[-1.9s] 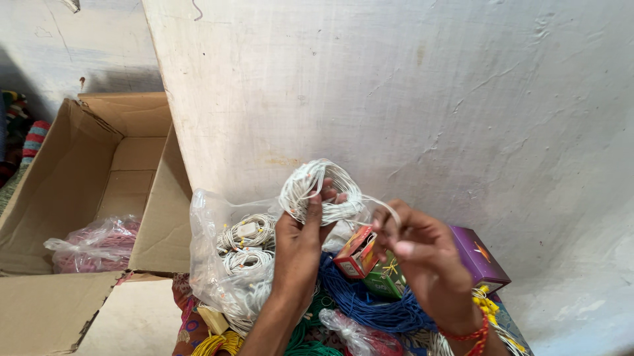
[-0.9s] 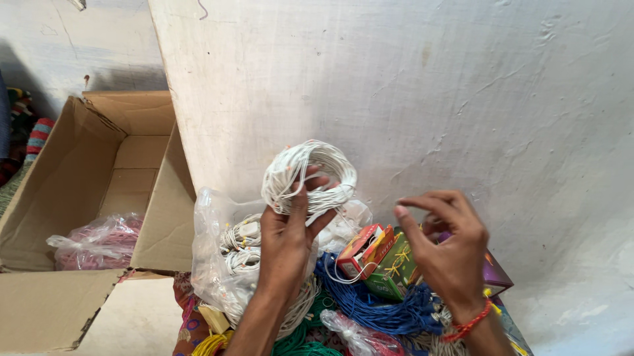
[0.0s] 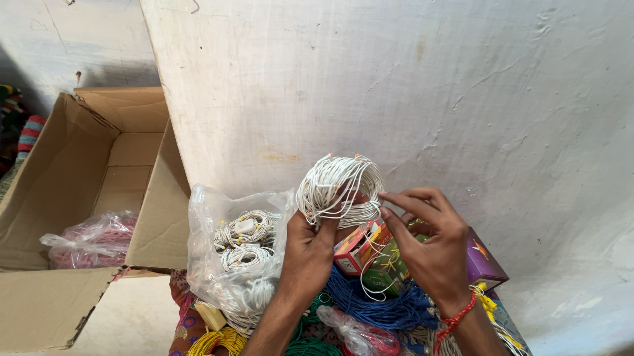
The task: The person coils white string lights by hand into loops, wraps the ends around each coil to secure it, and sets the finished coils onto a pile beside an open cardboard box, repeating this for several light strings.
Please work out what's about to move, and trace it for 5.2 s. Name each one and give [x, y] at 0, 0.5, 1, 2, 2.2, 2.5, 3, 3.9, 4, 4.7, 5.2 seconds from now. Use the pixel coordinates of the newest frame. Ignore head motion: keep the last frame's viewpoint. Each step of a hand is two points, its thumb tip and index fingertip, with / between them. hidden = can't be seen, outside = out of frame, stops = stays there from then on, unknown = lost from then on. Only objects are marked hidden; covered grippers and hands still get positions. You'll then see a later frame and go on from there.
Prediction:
white string light coil with orange bulbs: [340, 190] [344, 194] [323, 187] [314, 184] [339, 194] [337, 192] [285, 183] [365, 223] [374, 237] [417, 224] [420, 214]
left hand: [337, 203]/[350, 188] [335, 204]/[352, 192] [304, 187]/[325, 179] [300, 183]/[320, 176] [330, 197]/[348, 192] [319, 194]/[337, 189] [267, 185]/[284, 186] [346, 207]/[368, 209] [357, 213]/[375, 228] [328, 194]/[349, 226] [306, 192]/[302, 225]
right hand: [384, 213]/[382, 194] [383, 223]/[380, 211] [390, 234]/[382, 197] [388, 211]/[391, 201] [366, 225]/[371, 219] [395, 222]/[388, 222] [481, 198]/[446, 196] [399, 217]/[381, 188] [382, 226]/[363, 215] [429, 215]/[415, 206] [441, 222]/[420, 196]

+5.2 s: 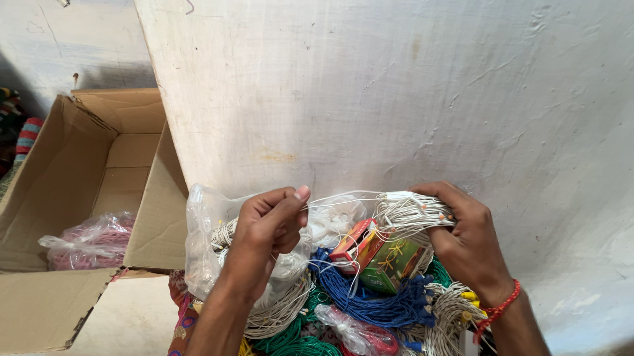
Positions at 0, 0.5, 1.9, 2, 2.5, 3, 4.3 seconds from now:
white string light coil with orange bulbs: [413, 214] [412, 217] [366, 241] [365, 246] [372, 254] [306, 201] [382, 272]
left hand: [299, 192]/[296, 226] [357, 241]/[327, 192] [369, 255]/[349, 226] [376, 291]/[350, 204] [348, 267]/[351, 237] [328, 206]/[335, 210] [350, 287]/[350, 259]
right hand: [435, 221]/[413, 195] [439, 224]/[412, 197] [381, 264]/[379, 228] [390, 260]/[378, 227] [385, 264]/[367, 237] [310, 301]/[308, 222] [379, 264]/[382, 257]

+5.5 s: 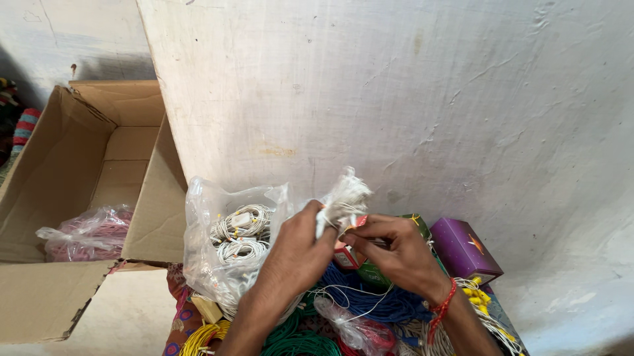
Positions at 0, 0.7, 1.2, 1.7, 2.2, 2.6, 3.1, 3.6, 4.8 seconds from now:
white string light coil with orange bulbs: [337, 210] [395, 276] [392, 245] [328, 191] [307, 177] [289, 169] [264, 166] [329, 189] [351, 217]
left hand: [334, 226]/[324, 217] [367, 289]/[378, 253] [375, 265]/[378, 244] [315, 196]/[312, 190] [295, 187]/[288, 183] [272, 180]/[274, 174] [250, 175]/[248, 169] [317, 196]/[312, 185] [351, 222]/[338, 214]
right hand: [351, 241]/[346, 238] [393, 248]/[393, 242] [396, 235]/[392, 226] [358, 232]/[350, 229] [358, 231]/[352, 237] [387, 202]/[384, 214] [399, 208]/[396, 222] [362, 237]/[356, 200] [373, 228]/[378, 220]

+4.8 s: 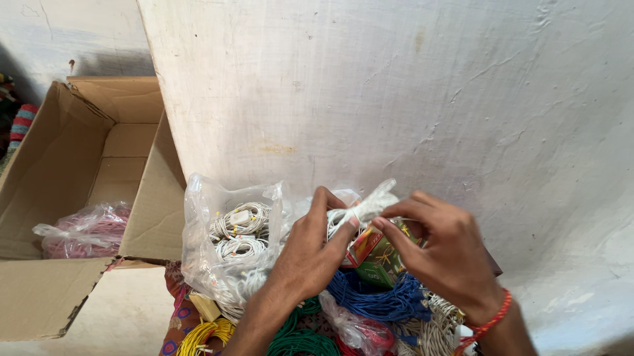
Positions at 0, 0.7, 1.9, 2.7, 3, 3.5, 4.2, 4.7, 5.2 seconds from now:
white string light coil with orange bulbs: [355, 215] [372, 213] [381, 240] [382, 273] [358, 207] [366, 240] [354, 200] [365, 218] [378, 258]
left hand: [354, 219]/[341, 211] [355, 228]/[350, 214] [357, 252]/[359, 233] [371, 282]/[375, 261] [345, 219]/[347, 204] [353, 248]/[355, 229] [347, 206]/[343, 197] [361, 229]/[357, 210] [367, 269]/[377, 241]
right hand: [377, 226]/[381, 218] [377, 238]/[370, 225] [393, 245]/[384, 226] [412, 228]/[407, 220] [375, 238]/[362, 224] [403, 236]/[398, 225] [367, 242]/[362, 231] [385, 234]/[386, 220] [391, 250]/[386, 247]

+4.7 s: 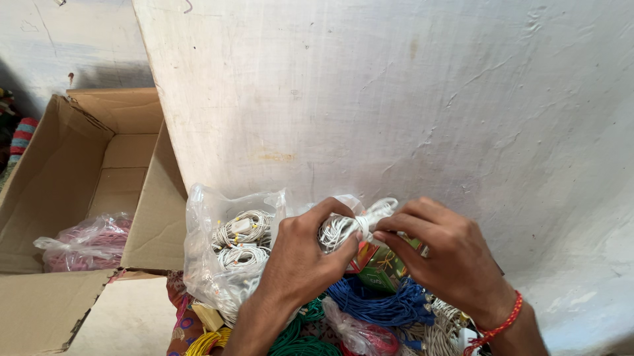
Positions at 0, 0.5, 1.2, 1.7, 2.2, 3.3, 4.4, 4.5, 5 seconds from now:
white string light coil with orange bulbs: [361, 225] [374, 264] [374, 270] [367, 265] [361, 261] [336, 230] [255, 235] stops
left hand: [357, 236]/[352, 217] [363, 275]/[372, 248] [365, 275]/[373, 255] [362, 267]/[351, 206] [361, 266]/[370, 227] [230, 207]/[166, 140] [209, 221]/[189, 157] [210, 217]/[179, 142] [228, 213]/[189, 164]
right hand: [380, 240]/[381, 227] [387, 256]/[382, 253] [387, 258]/[382, 243] [384, 263]/[371, 242] [378, 256]/[368, 236] [351, 247]/[348, 214] [325, 237]/[310, 209] [333, 224]/[319, 200] [327, 247]/[321, 209]

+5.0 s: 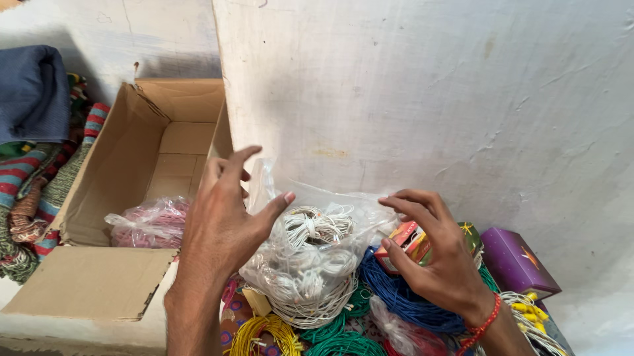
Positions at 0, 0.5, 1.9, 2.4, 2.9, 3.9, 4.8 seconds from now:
white string light coil with controller: hidden outside outside [385, 299] [387, 260] [426, 245] [420, 236]
off-white string light coil: hidden hidden outside [404, 335] [404, 328] stops
left hand: [292, 202]/[257, 151] [443, 278]/[428, 264] outside/[470, 336] [364, 287]/[393, 260] [384, 252]/[376, 230] [397, 214]/[434, 211] [418, 248]/[418, 238]
right hand: [388, 244]/[386, 205] [444, 303]/[434, 286] outside [454, 317]/[475, 325] [414, 271]/[402, 232] [449, 226]/[435, 200] [434, 225]/[429, 203]

